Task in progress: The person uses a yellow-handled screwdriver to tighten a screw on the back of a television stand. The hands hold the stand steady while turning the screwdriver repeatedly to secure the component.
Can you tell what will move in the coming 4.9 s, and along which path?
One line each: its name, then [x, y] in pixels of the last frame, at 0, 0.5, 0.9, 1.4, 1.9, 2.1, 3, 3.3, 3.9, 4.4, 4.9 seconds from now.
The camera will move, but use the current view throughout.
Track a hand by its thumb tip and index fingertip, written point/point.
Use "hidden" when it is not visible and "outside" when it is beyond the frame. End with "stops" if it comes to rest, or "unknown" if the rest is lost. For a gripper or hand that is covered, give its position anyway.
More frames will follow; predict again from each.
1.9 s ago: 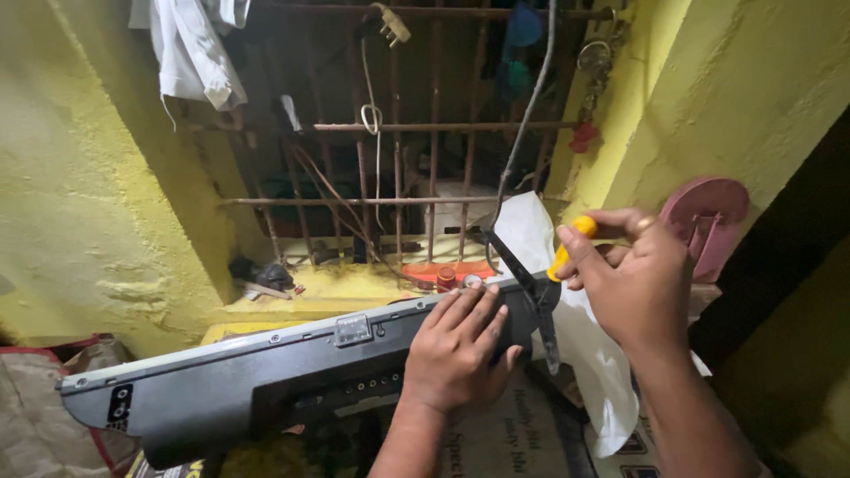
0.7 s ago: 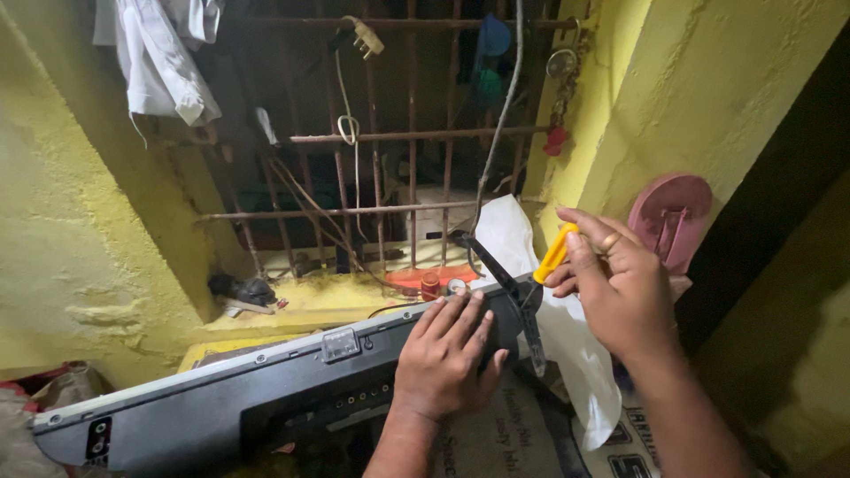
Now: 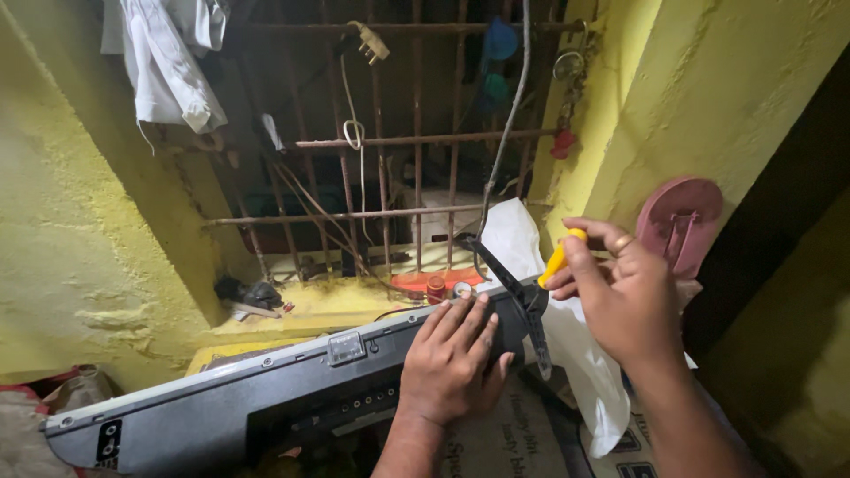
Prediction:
right hand: [568, 243]/[564, 224] [551, 249]/[575, 222] [566, 245]/[566, 219] [563, 241]/[559, 220] [555, 234]/[580, 228] [558, 239]/[570, 223] [568, 240]/[564, 218] [554, 246]/[578, 237] [565, 248]/[568, 232] [545, 253]/[552, 220] [563, 250]/[579, 244]

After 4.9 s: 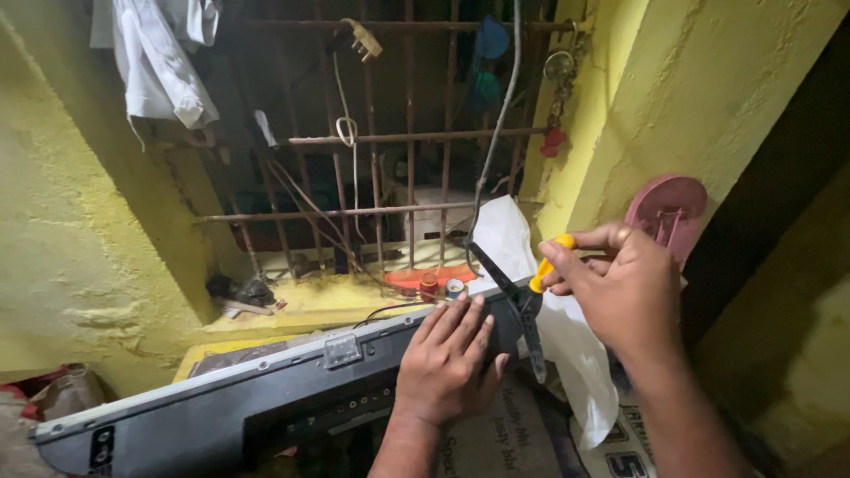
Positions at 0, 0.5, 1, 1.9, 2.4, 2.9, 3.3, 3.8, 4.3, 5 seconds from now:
yellow-handled screwdriver: [547, 267] [547, 260] [548, 267] [547, 274] [552, 279] [553, 280] [557, 284] [629, 318] [563, 370] [581, 366]
right hand: [551, 249]/[567, 243] [558, 244]/[555, 217] [550, 248]/[551, 234] [541, 262]/[547, 246] [545, 262]/[572, 268] [547, 270]/[542, 255] [531, 256]/[575, 283] [664, 282]/[649, 293] [524, 377]/[518, 343] [550, 367]/[531, 319]

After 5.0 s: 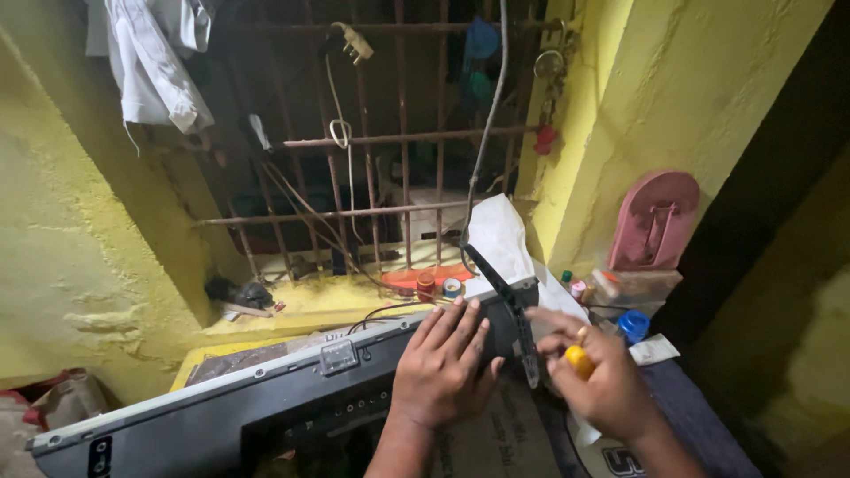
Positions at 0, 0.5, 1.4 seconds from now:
yellow-handled screwdriver: [578, 361] [555, 345] [572, 406]
black flat-screen television with stand leg: [300, 404] [302, 407] [331, 455]
left hand: [497, 357]/[484, 320] [501, 366]/[488, 327] [501, 422]/[504, 377]
right hand: [547, 363]/[528, 315] [535, 277]/[525, 303] [540, 324]/[525, 340]

